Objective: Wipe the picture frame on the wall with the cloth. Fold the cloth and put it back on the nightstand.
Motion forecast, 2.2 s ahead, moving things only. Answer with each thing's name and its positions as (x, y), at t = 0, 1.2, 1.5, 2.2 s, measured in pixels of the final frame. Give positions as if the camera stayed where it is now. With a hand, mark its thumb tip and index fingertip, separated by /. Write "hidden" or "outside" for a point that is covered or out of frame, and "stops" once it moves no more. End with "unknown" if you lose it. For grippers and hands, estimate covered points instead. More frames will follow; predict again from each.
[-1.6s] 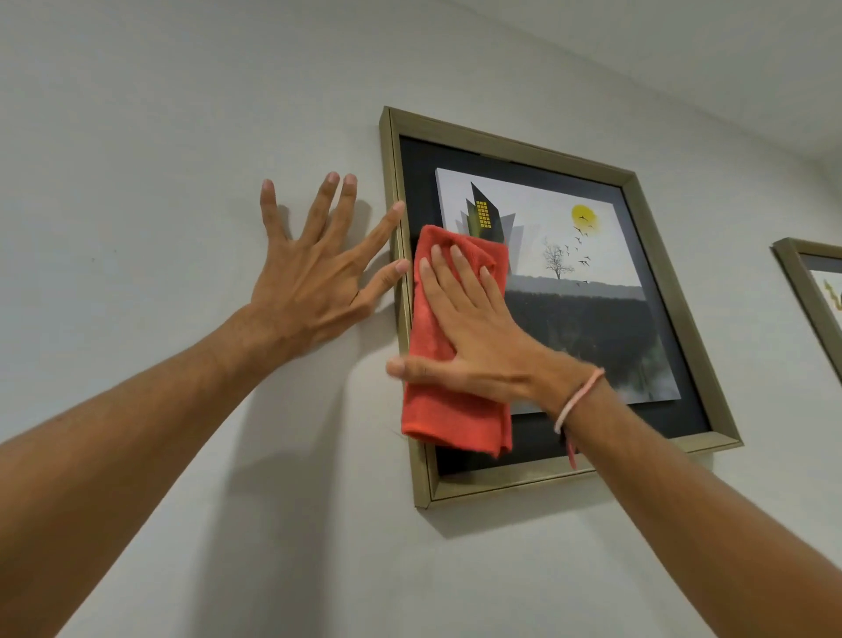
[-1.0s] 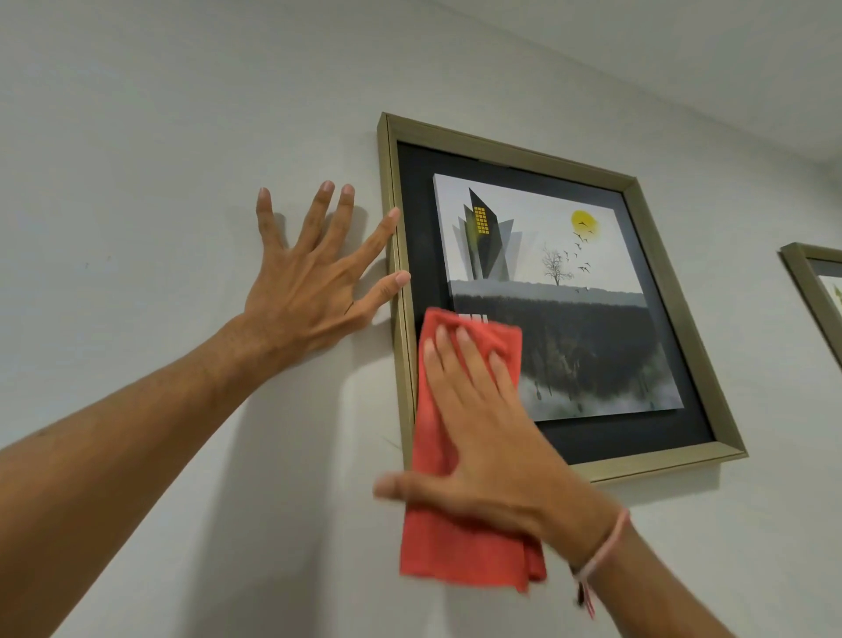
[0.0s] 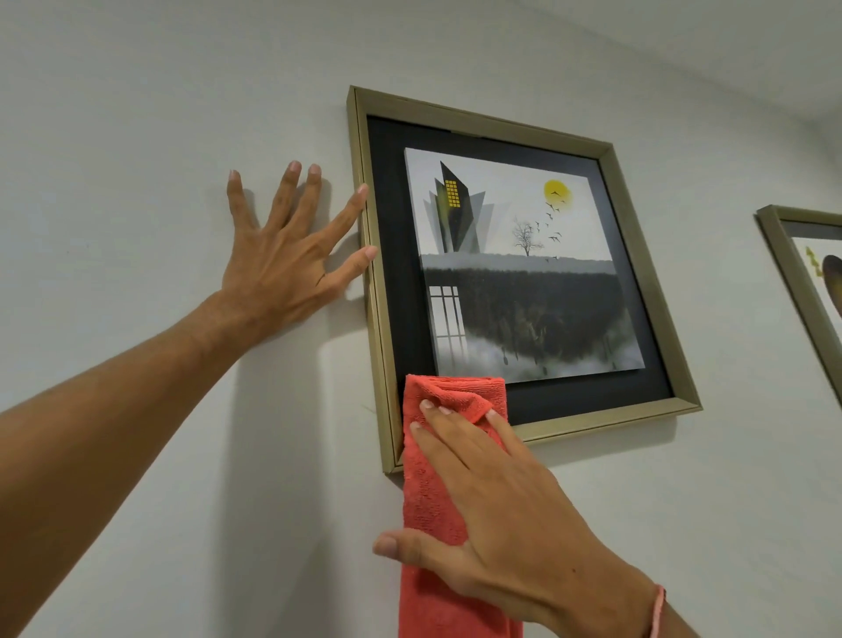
red cloth: (457, 516) outside outside hidden
left hand: (367, 254)/(357, 181) outside/(368, 573) outside unknown
right hand: (386, 542)/(414, 404) (389, 477)/(419, 472) outside unknown

